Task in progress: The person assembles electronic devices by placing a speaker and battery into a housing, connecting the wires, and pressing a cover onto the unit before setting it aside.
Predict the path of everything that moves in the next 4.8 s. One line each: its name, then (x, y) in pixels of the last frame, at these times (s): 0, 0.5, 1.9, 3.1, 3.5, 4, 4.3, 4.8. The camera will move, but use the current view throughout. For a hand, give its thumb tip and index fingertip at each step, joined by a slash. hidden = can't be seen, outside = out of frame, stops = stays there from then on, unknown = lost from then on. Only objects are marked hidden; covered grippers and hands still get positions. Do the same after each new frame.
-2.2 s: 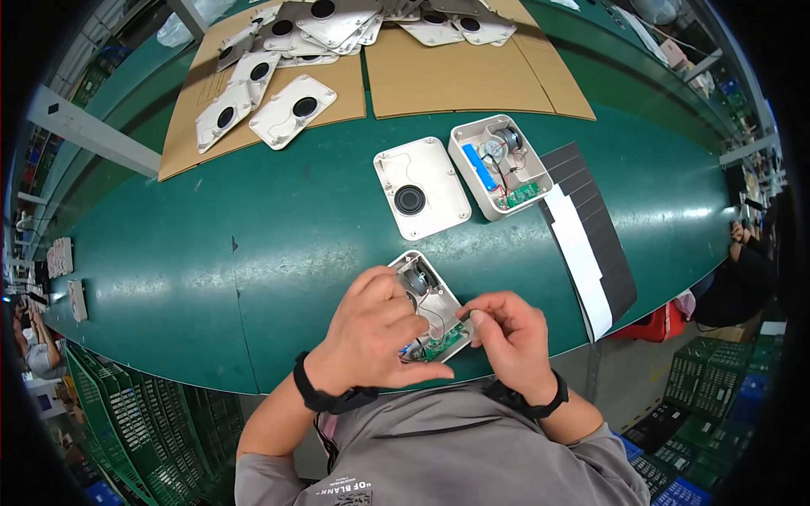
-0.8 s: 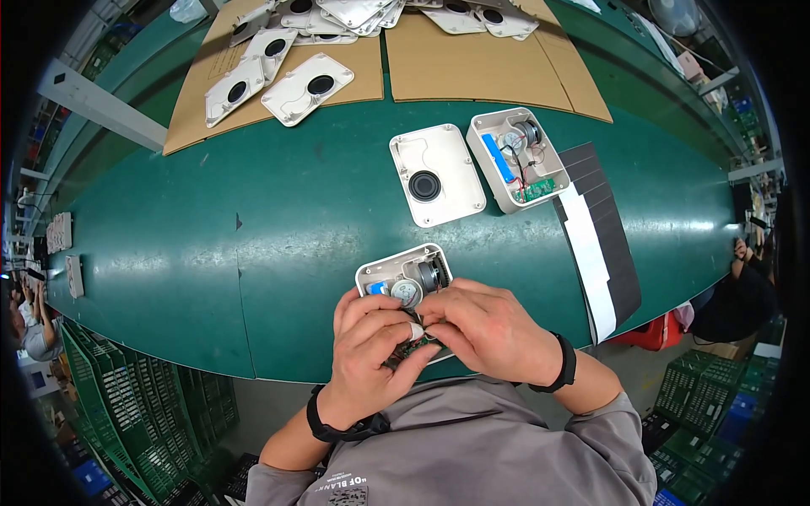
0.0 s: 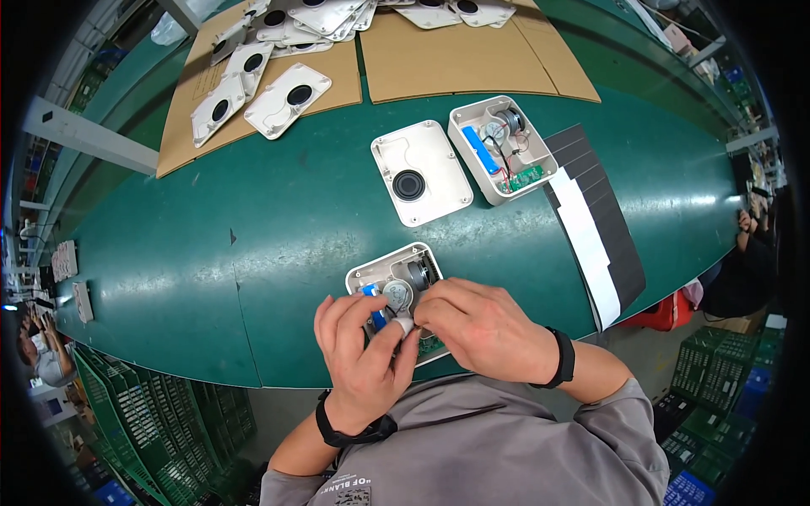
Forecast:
white housing with battery and circuit board: (399, 304) (400, 305) (398, 304) (401, 306) (395, 307) (379, 325) (406, 310) (429, 300)
white cover with black speaker disc: (421, 173) (421, 173) (421, 173) (421, 173) (421, 173) (424, 233) (524, 250) (553, 226)
left hand: (409, 332)/(399, 327) (407, 335)/(403, 328) (408, 339)/(401, 330) (403, 337)/(399, 330) (394, 338)/(385, 321) (378, 386)/(313, 294) (423, 359)/(385, 268) (433, 342)/(387, 253)
right hand: (433, 327)/(426, 318) (432, 326)/(429, 318) (429, 335)/(425, 328) (431, 330)/(429, 324) (425, 303)/(425, 294) (441, 293)/(440, 288) (514, 303)/(512, 296) (446, 335)/(444, 320)

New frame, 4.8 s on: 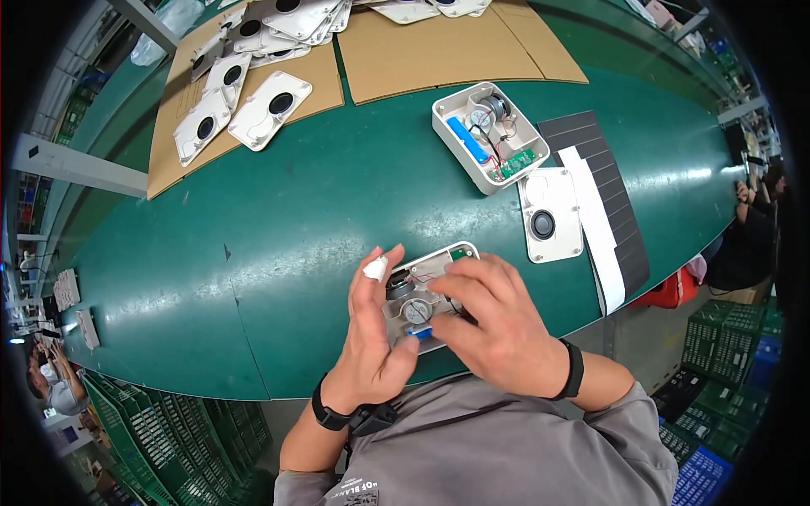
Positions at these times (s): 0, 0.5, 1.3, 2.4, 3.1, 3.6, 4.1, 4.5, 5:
white cover with black speaker disc: (551, 214) (551, 214) (551, 214) (551, 214) (551, 214) (551, 214) (551, 214) (543, 258) (559, 330)
left hand: (436, 341)/(381, 256) (423, 317)/(396, 262) (426, 318)/(395, 289) (423, 315)/(426, 309) (423, 319)/(434, 310) (421, 320)/(432, 310) (416, 325)/(428, 317) (418, 323)/(428, 308) (429, 331)/(416, 308)
right hand: (449, 334)/(445, 319) (458, 329)/(452, 315) (454, 311)/(451, 294) (466, 313)/(470, 303) (465, 314)/(465, 302) (461, 294)/(464, 288) (506, 251)/(509, 238) (528, 253)/(531, 242) (582, 304)/(560, 300)

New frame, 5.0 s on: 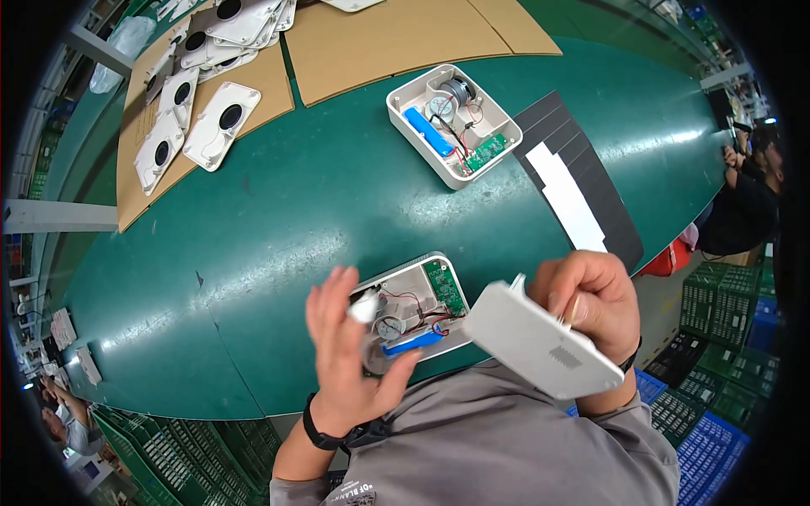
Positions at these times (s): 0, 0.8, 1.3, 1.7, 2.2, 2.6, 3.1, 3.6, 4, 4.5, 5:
white housing with battery and circuit board: (404, 310) (404, 310) (402, 303) (400, 302) (401, 301) (401, 307) (404, 310) (412, 315) (421, 317) (438, 313) (525, 299)
white cover with black speaker disc: (542, 342) (408, 336) (395, 316) (395, 318) (394, 303) (401, 309) (408, 315) (420, 322) (429, 323) (440, 317) (528, 294)
left hand: (407, 343)/(391, 320) (369, 362)/(363, 379) (356, 333)/(358, 359) (358, 338)/(359, 360) (360, 332)/(347, 350) (438, 370)/(407, 319) (427, 374)/(405, 315) (412, 365)/(390, 311) (409, 367)/(397, 308) (410, 371)/(413, 308) (451, 346)/(423, 245)
right hand: (566, 312)/(542, 307) (453, 311)/(442, 289) (439, 293)/(434, 267) (443, 297)/(438, 272) (437, 284)/(437, 256) (429, 285)/(442, 252) (417, 322)/(453, 303) (406, 303)/(440, 302) (406, 292)/(438, 295) (404, 309)/(439, 306) (513, 290)/(511, 280)

